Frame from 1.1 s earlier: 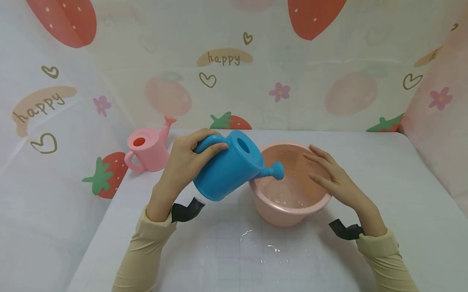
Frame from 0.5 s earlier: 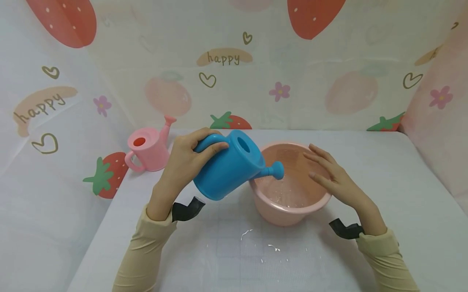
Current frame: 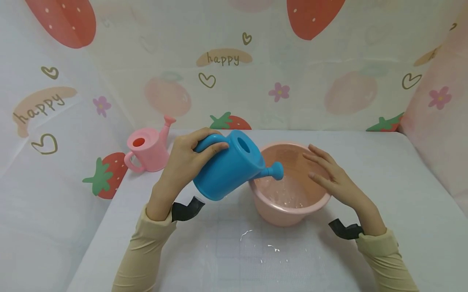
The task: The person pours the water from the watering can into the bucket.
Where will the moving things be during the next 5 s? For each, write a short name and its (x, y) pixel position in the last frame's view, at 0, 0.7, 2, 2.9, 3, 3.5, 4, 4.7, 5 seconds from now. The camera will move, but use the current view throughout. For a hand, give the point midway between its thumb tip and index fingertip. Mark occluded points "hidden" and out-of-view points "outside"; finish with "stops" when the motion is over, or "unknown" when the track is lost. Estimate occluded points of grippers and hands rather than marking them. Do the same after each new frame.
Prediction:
left hand: (222, 142) (223, 143) (226, 141) (228, 141) (228, 141) (228, 140) (229, 140) stops

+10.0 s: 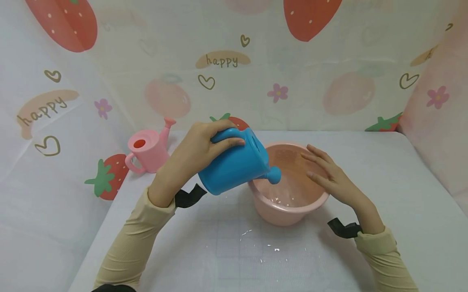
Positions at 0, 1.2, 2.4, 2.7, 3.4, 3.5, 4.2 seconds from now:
blue watering can: (233, 161) (229, 164) (220, 169) (219, 171) (218, 173) stops
left hand: (237, 139) (226, 140) (208, 148) (203, 151) (200, 154) (199, 155) (196, 157)

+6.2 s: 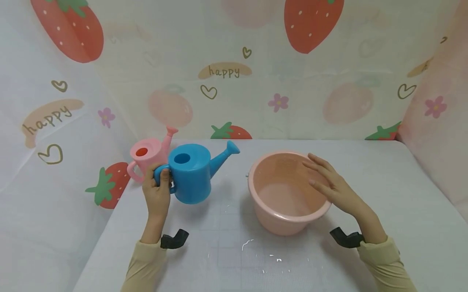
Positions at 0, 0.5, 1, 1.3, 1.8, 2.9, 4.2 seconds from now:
blue watering can: (190, 174) (183, 172) (179, 172) (177, 173) (176, 174) stops
left hand: (168, 166) (162, 168) (158, 169) (157, 171) (156, 173) stops

